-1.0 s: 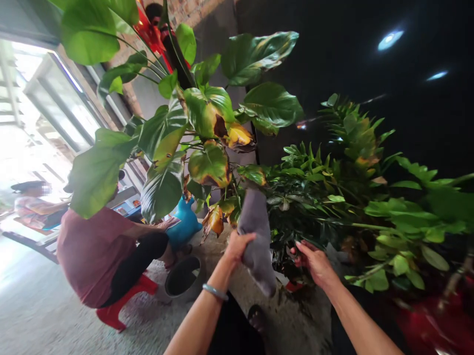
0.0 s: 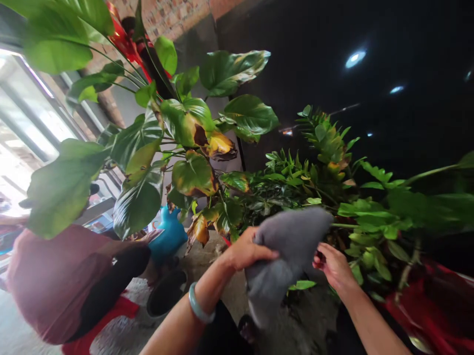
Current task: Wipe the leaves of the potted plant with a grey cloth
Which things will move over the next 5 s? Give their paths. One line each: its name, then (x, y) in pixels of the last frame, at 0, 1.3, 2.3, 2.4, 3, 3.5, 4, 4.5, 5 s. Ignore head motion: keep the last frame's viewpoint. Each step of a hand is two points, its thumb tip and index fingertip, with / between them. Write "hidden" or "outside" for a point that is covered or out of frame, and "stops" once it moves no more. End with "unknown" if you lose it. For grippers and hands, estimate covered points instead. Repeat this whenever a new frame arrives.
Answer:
grey cloth: (285, 255) (280, 273) (274, 267) (270, 298) (253, 314) (241, 295) (242, 311) (244, 284) (242, 267)
left hand: (278, 255)/(280, 243) (279, 275)/(281, 270) (271, 272)/(274, 265) (267, 302)/(272, 295) (253, 297)/(252, 290) (241, 275)/(241, 271) (241, 304)/(241, 299) (244, 270)/(241, 266) (243, 259)/(243, 254)
right hand: (310, 243)/(316, 247) (312, 251)/(316, 246) (303, 252)/(309, 248) unknown

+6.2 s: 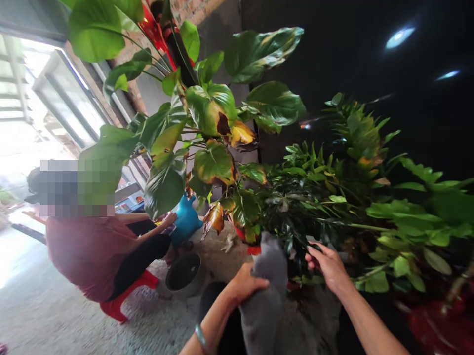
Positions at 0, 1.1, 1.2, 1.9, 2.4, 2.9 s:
grey cloth: (266, 291) (303, 283) (312, 252) (298, 217) (295, 212) (298, 219)
left hand: (268, 278)/(267, 272) (307, 278)/(308, 271) (307, 253)/(307, 246) (297, 225)/(294, 218) (291, 219)/(289, 213) (293, 229)/(288, 222)
right hand: (303, 246)/(304, 244) (337, 244)/(347, 251) (337, 244)/(346, 252) (333, 245)/(340, 251) (330, 247)/(339, 252) (328, 248)/(336, 253)

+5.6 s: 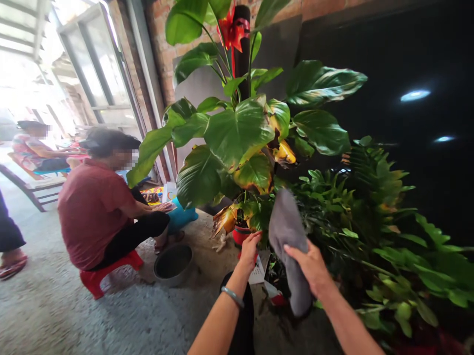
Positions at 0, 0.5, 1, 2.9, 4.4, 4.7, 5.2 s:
grey cloth: (290, 247) (309, 232) (305, 229) (289, 281) (320, 285) (366, 295) (346, 319)
left hand: (260, 238)/(263, 234) (259, 254)/(258, 239) (270, 257)/(268, 241) (261, 247)/(267, 246) (292, 260)/(290, 266) (296, 266)/(290, 271) (293, 265)/(287, 269)
right hand: (287, 250)/(289, 243) (301, 239)/(305, 237) (295, 238)/(296, 231) (287, 279)/(279, 265) (322, 274)/(311, 273) (369, 288)/(357, 284) (347, 305)/(336, 303)

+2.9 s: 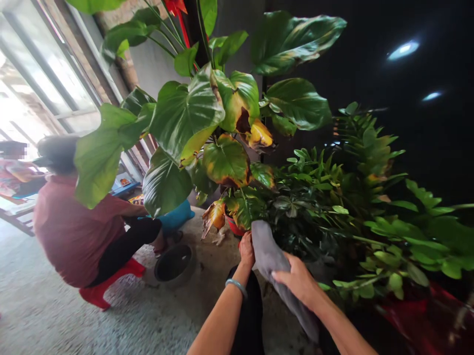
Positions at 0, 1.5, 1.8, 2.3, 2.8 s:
grey cloth: (277, 272) (308, 273) (354, 277) (335, 304) hidden
left hand: (253, 238)/(259, 235) (284, 247)/(282, 252) (287, 252)/(282, 257) stops
right hand: (274, 271)/(267, 257) (308, 262)/(299, 260) (356, 272)/(345, 265) (334, 291)/(325, 288) unknown

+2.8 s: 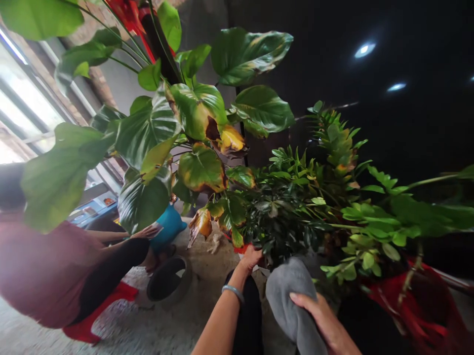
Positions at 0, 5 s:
left hand: (272, 252)/(269, 254) (251, 246)/(251, 239)

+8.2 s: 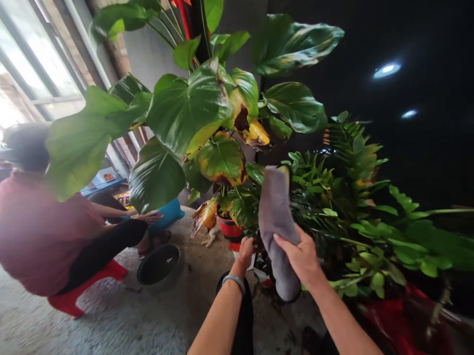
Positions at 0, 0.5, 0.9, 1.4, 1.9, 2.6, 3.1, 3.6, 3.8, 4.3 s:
grey cloth: (278, 231) (342, 282) (306, 314) (308, 304) (298, 294) (309, 323) (293, 317) (273, 264) (310, 296) (321, 303)
right hand: (277, 239)/(276, 233) (351, 297)/(345, 288) (309, 282)/(303, 281) (310, 275)/(304, 279) (300, 273)/(298, 272) (315, 285)/(307, 289) (295, 292)/(291, 292) (271, 262)/(265, 253) (309, 298)/(299, 289) (317, 287)/(309, 282)

